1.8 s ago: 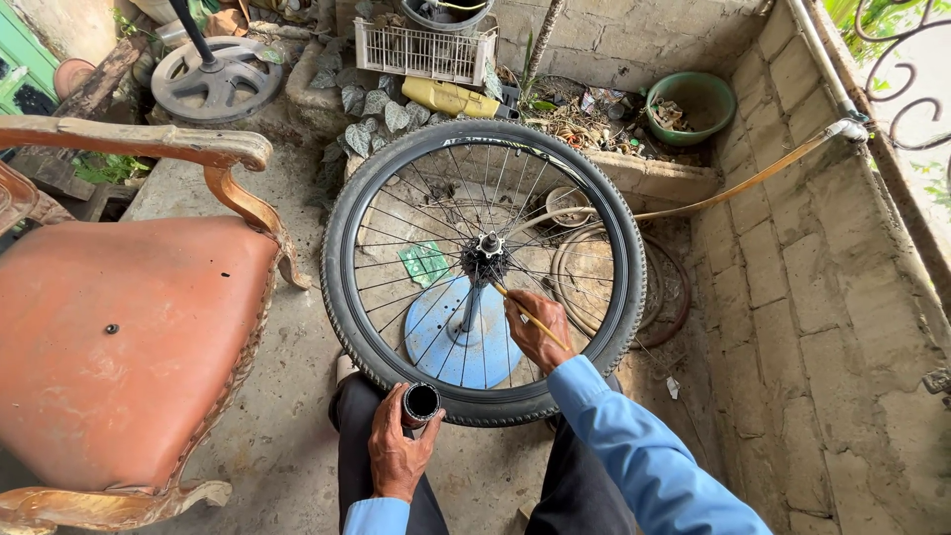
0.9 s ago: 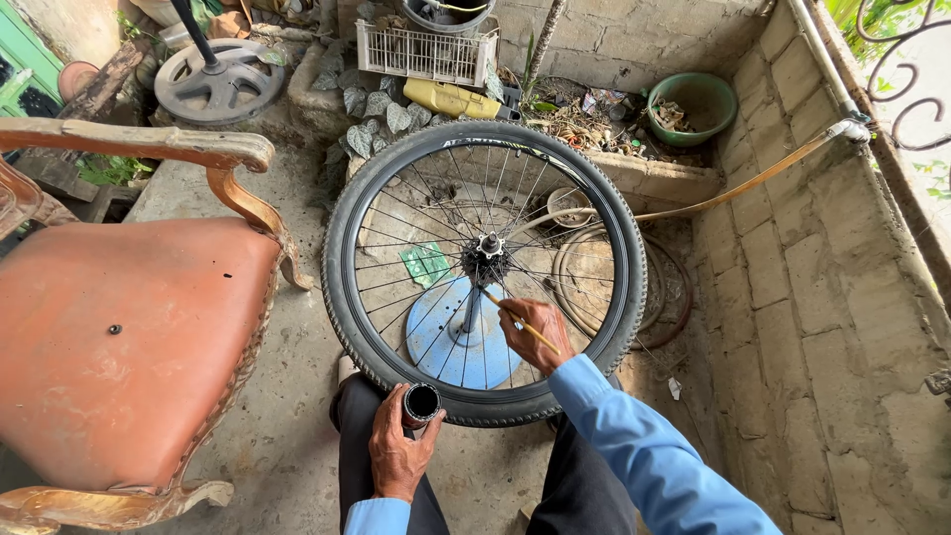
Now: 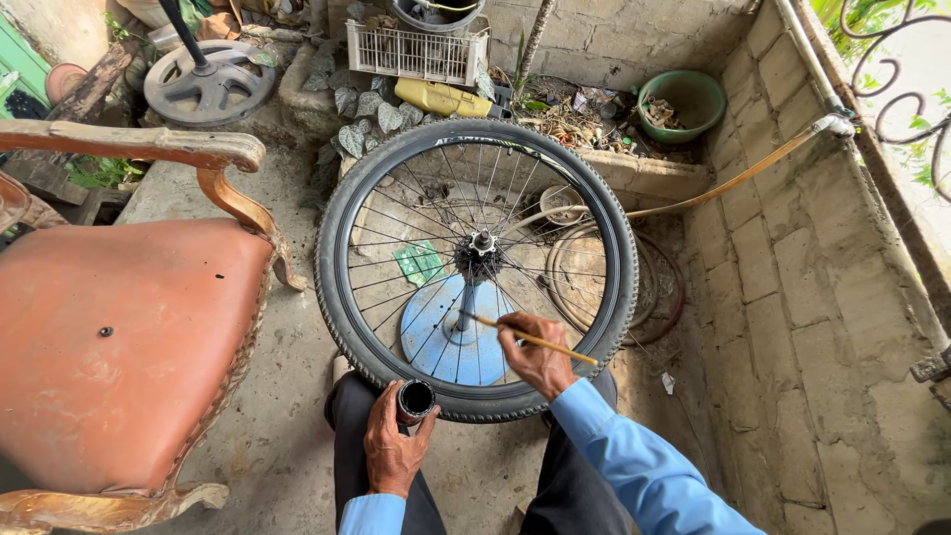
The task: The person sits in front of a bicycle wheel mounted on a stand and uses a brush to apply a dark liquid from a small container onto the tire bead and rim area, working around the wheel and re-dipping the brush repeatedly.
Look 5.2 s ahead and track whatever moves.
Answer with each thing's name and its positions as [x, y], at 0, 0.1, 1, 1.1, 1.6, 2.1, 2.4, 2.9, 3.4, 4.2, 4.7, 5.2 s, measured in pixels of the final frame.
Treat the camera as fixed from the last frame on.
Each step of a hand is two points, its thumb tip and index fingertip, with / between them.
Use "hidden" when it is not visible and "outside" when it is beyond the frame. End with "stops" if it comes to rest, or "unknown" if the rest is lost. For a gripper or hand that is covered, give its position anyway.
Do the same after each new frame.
thin wooden paintbrush: [528, 337] [510, 348] [483, 381] [493, 384] [520, 345] [550, 359] [548, 394] [495, 399] [493, 394] [563, 361] [519, 328] [539, 399]
right hand: [503, 327]/[498, 322] [489, 335]/[485, 332] [468, 361]/[473, 366] [473, 369]/[471, 372] [502, 336]/[500, 326] [519, 349]/[517, 343] [504, 385]/[496, 386] [461, 398]/[459, 393] [461, 394]/[460, 390] [534, 346]/[533, 337] [499, 321]/[497, 310] [517, 390]/[511, 382]

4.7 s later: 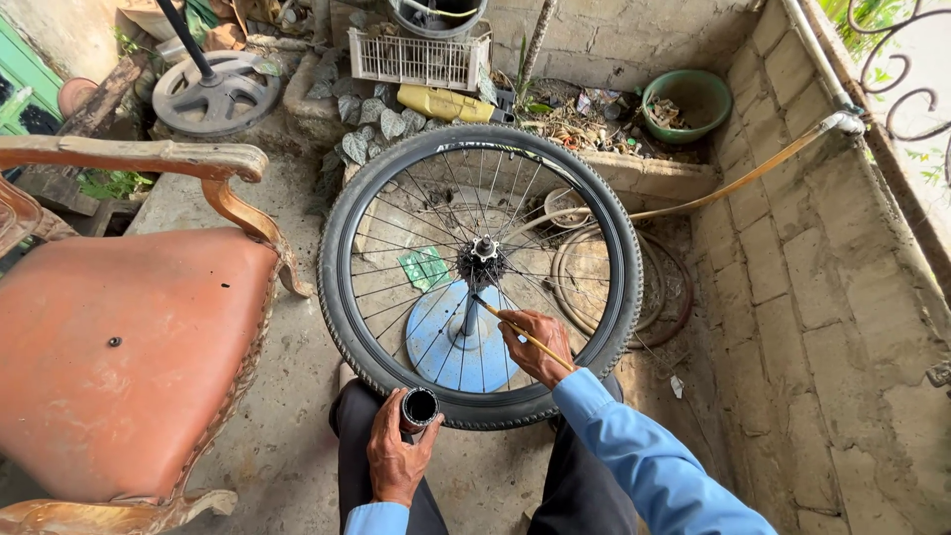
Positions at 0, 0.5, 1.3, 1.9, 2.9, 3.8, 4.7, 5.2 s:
thin wooden paintbrush: [523, 333] [544, 404] [556, 402] [556, 390] [548, 368] [525, 336] [552, 388] [552, 390]
right hand: [503, 326]/[501, 315] [522, 395]/[516, 388] [531, 399]/[522, 389] [532, 391]/[526, 383] [524, 358]/[518, 352] [503, 324]/[501, 316] [526, 389]/[519, 381] [530, 391]/[524, 382]

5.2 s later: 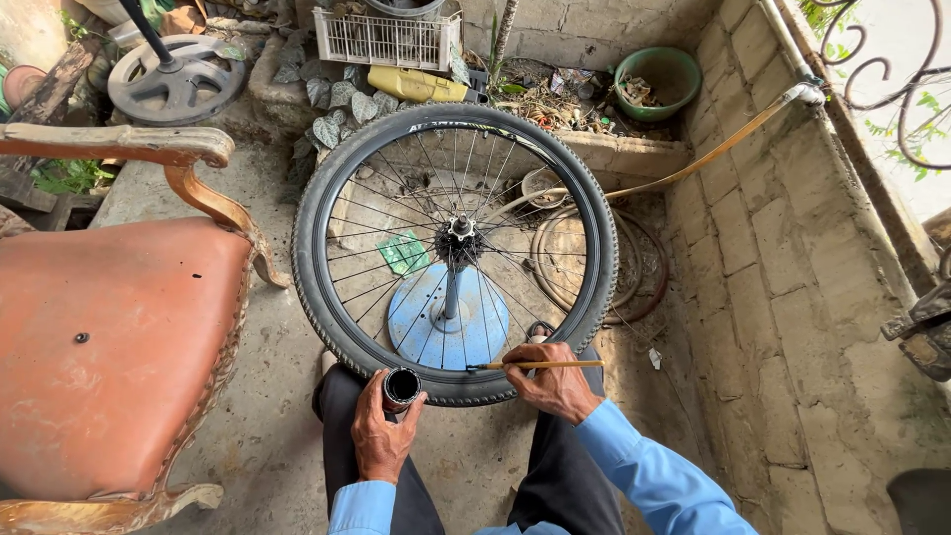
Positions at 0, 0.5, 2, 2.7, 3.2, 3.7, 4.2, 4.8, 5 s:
thin wooden paintbrush: [533, 366] [532, 364] [554, 346] [547, 333] [533, 335] [554, 340] [532, 324] [549, 361] [553, 360]
right hand: [512, 368]/[506, 359] [507, 365]/[500, 358] [529, 342]/[521, 338] [523, 327]/[521, 319] [513, 329]/[511, 328] [528, 326]/[528, 313] [510, 319]/[506, 315] [524, 361]/[517, 353] [529, 365]/[523, 359]

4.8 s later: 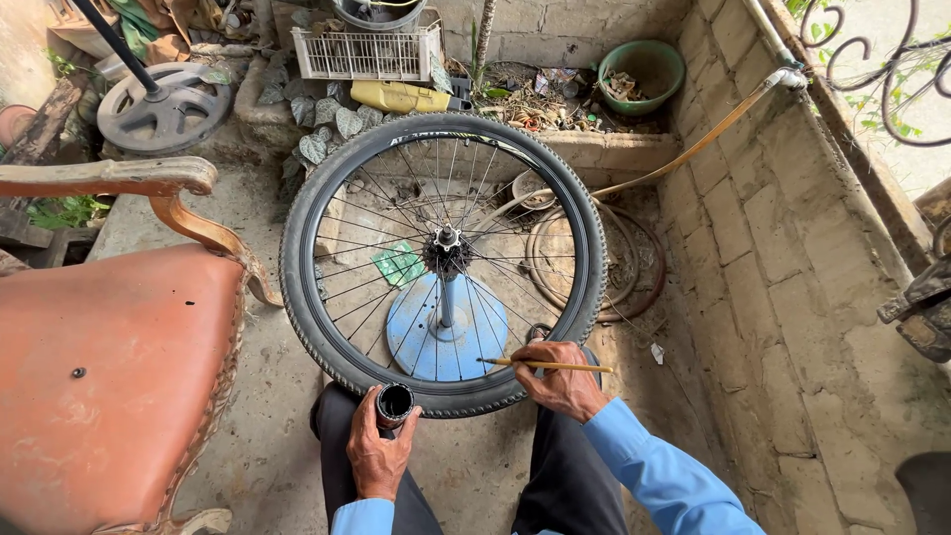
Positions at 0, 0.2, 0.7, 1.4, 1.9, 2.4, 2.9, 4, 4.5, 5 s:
thin wooden paintbrush: [545, 364] [550, 363] [535, 365] [539, 359] [536, 338] [495, 304] [524, 379] [498, 335] [496, 318] [496, 305]
right hand: [520, 366]/[513, 359] [526, 369]/[520, 364] [515, 374]/[509, 367] [518, 367]/[512, 361] [511, 345]/[510, 347] [466, 293]/[467, 284] [500, 378]/[493, 373] [474, 328]/[473, 320] [472, 312]/[474, 305] [469, 292]/[471, 285]

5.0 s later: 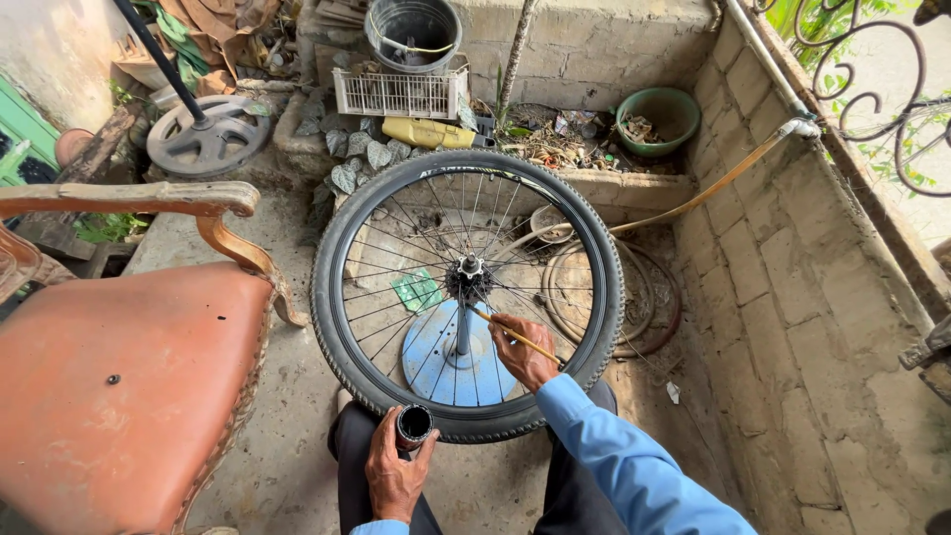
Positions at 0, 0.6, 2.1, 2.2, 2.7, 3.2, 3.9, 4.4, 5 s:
thin wooden paintbrush: [514, 334] [617, 336] [624, 379] [624, 377] [625, 377] [626, 390] [661, 456] [589, 418] [503, 404]
small open jar of dark liquid: [413, 427] [412, 425] [396, 420] [399, 421] [401, 425] [412, 429] [418, 429] [428, 426] [439, 425]
left hand: [434, 430]/[395, 406] [433, 429]/[393, 405] [421, 424]/[381, 404] [423, 425]/[384, 405] [427, 429]/[387, 408] [437, 434]/[395, 409] [443, 434]/[401, 411] [451, 431]/[411, 408] [460, 431]/[422, 406]
right hand: [488, 321]/[490, 314] [603, 297]/[609, 275] [589, 347]/[611, 339] [594, 342]/[616, 338] [592, 344]/[608, 338] [599, 354]/[612, 348] [619, 426]/[608, 413] [547, 406]/[538, 402] [463, 409]/[466, 406]

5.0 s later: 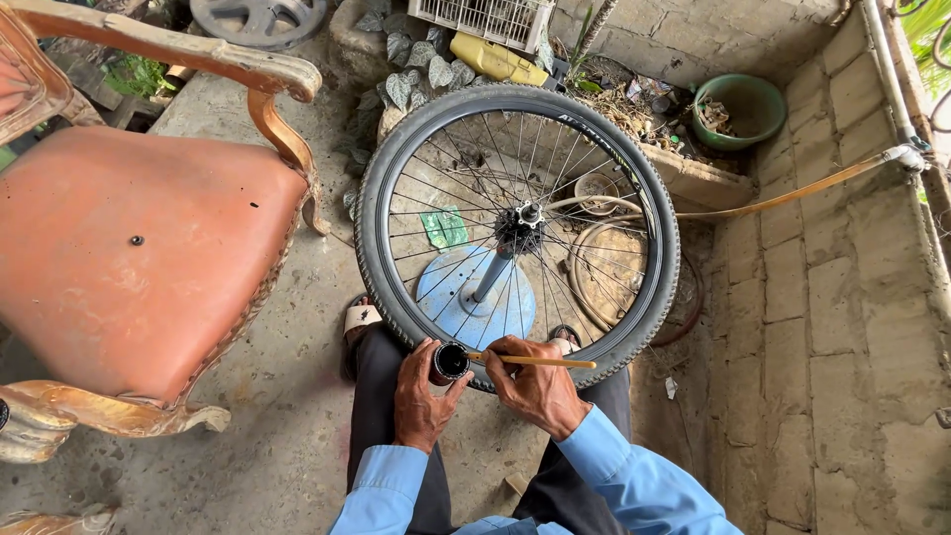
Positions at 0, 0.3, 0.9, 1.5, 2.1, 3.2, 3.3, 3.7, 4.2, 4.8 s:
thin wooden paintbrush: [528, 361] [520, 357] [571, 380] [578, 321] [562, 338] [554, 314] [561, 332] [572, 345] [584, 339] [576, 345]
small open jar of dark liquid: [449, 364] [450, 364] [445, 365] [431, 370] stops
left hand: [468, 374]/[436, 342] [470, 375]/[436, 341] [463, 375]/[431, 343] [451, 379]/[417, 348] stops
right hand: [487, 356]/[489, 353] [483, 355]/[486, 354] [527, 365]/[523, 364] [555, 300]/[553, 295] [540, 327]/[534, 328] [533, 300]/[532, 294] [540, 323]/[534, 318] [550, 334]/[546, 327] stops

